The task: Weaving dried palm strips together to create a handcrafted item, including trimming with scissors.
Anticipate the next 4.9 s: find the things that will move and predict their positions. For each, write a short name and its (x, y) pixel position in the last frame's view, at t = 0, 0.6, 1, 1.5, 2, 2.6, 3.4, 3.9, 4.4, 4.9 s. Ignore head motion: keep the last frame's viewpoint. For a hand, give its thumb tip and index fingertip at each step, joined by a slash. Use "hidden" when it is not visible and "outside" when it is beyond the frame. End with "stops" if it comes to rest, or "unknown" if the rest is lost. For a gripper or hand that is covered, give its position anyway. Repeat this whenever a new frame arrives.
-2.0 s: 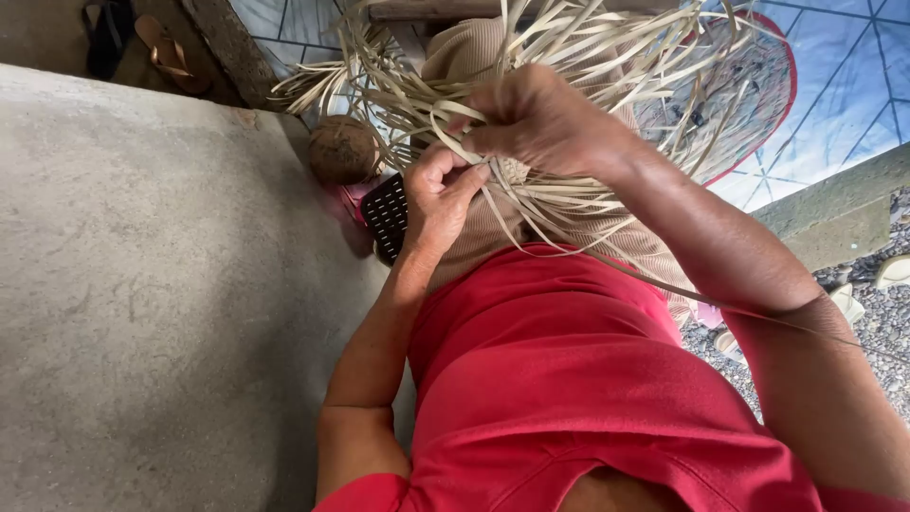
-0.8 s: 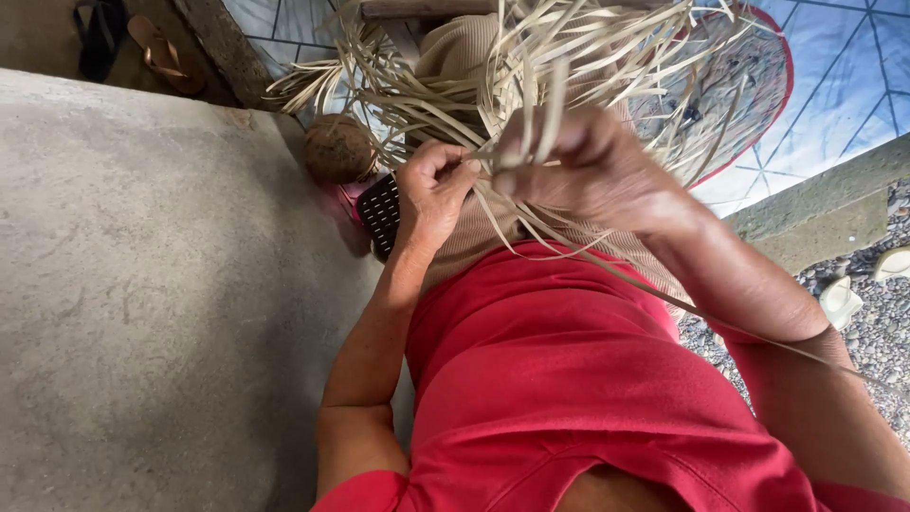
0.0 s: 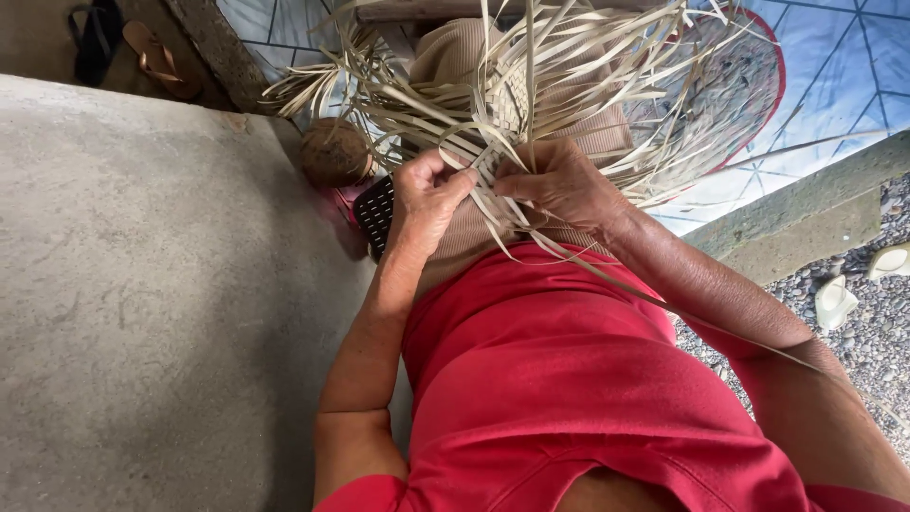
partly woven palm piece with loose strips: (505, 114) (510, 115) (507, 128) (504, 135) (509, 115) (508, 115) (509, 127) (505, 138) stops
left hand: (473, 176)/(471, 170) (475, 160)/(473, 163) (482, 171)/(478, 160) (486, 169)/(477, 161) (476, 148)/(480, 158) (482, 160)/(475, 168) (490, 170)/(484, 152) (490, 167)/(481, 128) (484, 165)/(476, 172) (502, 162)/(498, 164)
right hand: (496, 194)/(499, 189) (506, 208)/(522, 211) (497, 149)/(473, 151) (461, 130)/(477, 148) (496, 184)/(486, 183) (506, 181)/(517, 201) (497, 142)/(479, 150) (489, 152)/(471, 133) (469, 136)/(461, 129) (512, 184)/(531, 189)

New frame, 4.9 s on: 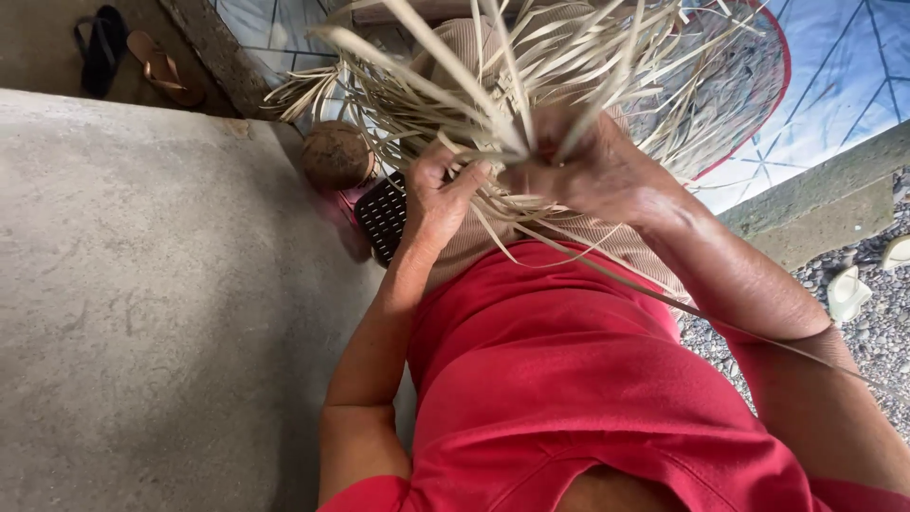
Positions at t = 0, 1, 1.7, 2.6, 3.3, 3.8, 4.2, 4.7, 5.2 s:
partly woven palm piece with loose strips: (500, 135) (504, 144) (503, 142) (503, 128) (497, 111) (505, 132) (500, 122) stops
left hand: (496, 162)/(493, 163) (490, 171)/(485, 142) (491, 168)/(478, 133) (514, 152)/(509, 155) (485, 139)/(471, 158) (392, 81)/(398, 88) (284, 87)/(257, 103) (488, 157)/(476, 152) (480, 141)/(465, 136)
right hand: (505, 184)/(524, 189) (494, 145)/(481, 150) (497, 148)/(494, 143) (567, 205)/(607, 149) (599, 166)/(595, 153) (520, 192)/(529, 201) (520, 197)/(527, 202) (506, 198)/(522, 202) (519, 158)/(514, 154)

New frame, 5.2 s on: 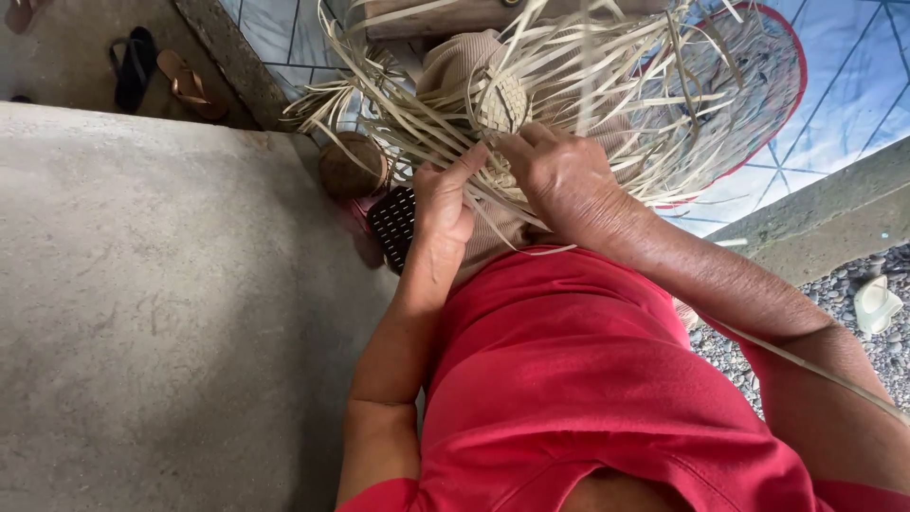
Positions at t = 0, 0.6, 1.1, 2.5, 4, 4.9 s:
left hand: (479, 146)/(465, 142) (488, 152)/(456, 133) (454, 165)/(461, 168) (454, 175)/(448, 181) (464, 181)/(466, 186) (459, 187)/(465, 176)
right hand: (517, 161)/(512, 157) (485, 149)/(463, 133) (444, 203)/(441, 194) (501, 188)/(527, 198) (535, 207)/(528, 133) (460, 168)/(454, 163)

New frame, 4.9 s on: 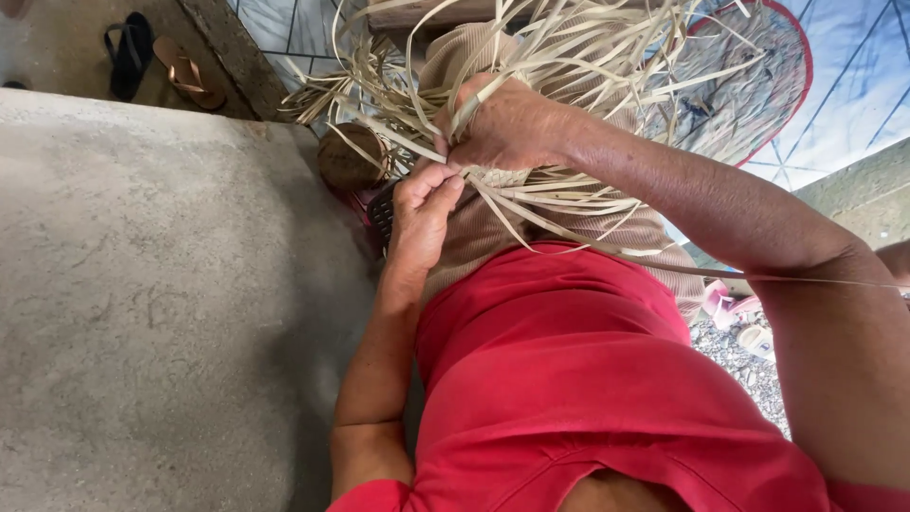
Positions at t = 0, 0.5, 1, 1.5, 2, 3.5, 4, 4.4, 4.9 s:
left hand: (459, 184)/(465, 174) (475, 178)/(465, 164) (468, 163)/(471, 156) (471, 176)/(469, 168) (468, 175)/(476, 169) (473, 162)/(479, 166) (481, 182)/(477, 166) (475, 176)/(471, 179) (490, 176)/(478, 173)
right hand: (460, 165)/(453, 160) (454, 159)/(446, 155) (481, 174)/(490, 180) (467, 160)/(474, 159) (490, 182)/(481, 173) (488, 180)/(501, 175) (460, 154)/(478, 154) (476, 174)/(482, 166) (469, 145)/(473, 142)

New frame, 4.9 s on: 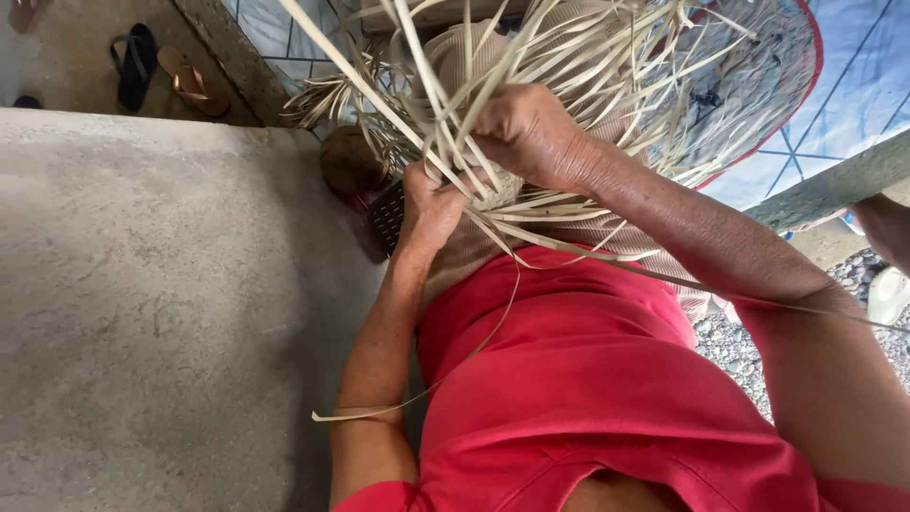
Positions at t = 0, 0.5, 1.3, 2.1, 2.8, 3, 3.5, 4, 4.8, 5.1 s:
partly woven palm piece with loose strips: (495, 149) (489, 144) (490, 141) (492, 139) (492, 129) (503, 100) (500, 101) (500, 99) (503, 112) (503, 111)
left hand: (489, 175)/(476, 172) (460, 158)/(451, 159) (465, 151)/(464, 144) (418, 127)/(410, 132) (479, 151)/(475, 154) (477, 126)/(473, 136) (459, 115)/(454, 150) (486, 126)/(462, 114) (481, 135)/(471, 117) (486, 141)/(473, 124)
right hand: (467, 143)/(471, 140) (490, 174)/(491, 174) (604, 83)/(591, 48) (519, 203)/(534, 205) (482, 203)/(508, 217) (487, 171)/(512, 181) (489, 172)/(512, 185) (487, 158)/(508, 153) (471, 129)/(466, 130) (473, 127)/(476, 127)

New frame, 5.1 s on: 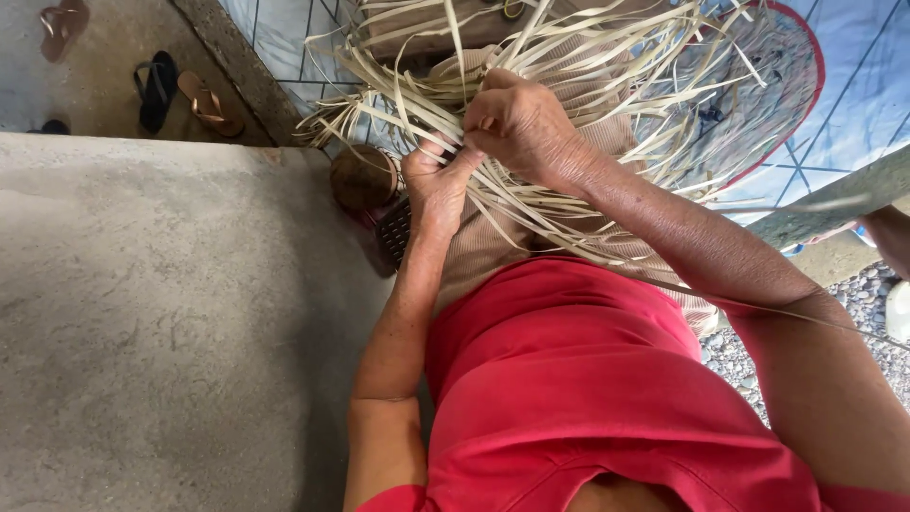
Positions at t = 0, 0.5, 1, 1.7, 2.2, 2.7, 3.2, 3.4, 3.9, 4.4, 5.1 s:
left hand: (485, 150)/(472, 135) (481, 150)/(470, 141) (472, 134)/(466, 147) (442, 170)/(414, 168) (454, 165)/(476, 178) (454, 178)/(440, 173) (459, 176)/(460, 178) (455, 173)/(456, 180) (460, 179)/(457, 182) (450, 177)/(443, 165) (461, 163)/(467, 161)
right hand: (472, 137)/(475, 137) (468, 141)/(475, 141) (412, 276)/(406, 261) (486, 174)/(509, 195) (488, 184)/(515, 201) (488, 176)/(513, 193) (500, 230)/(485, 184) (530, 222)/(511, 186) (458, 182)/(447, 163) (454, 163)/(446, 157) (473, 183)/(462, 172)

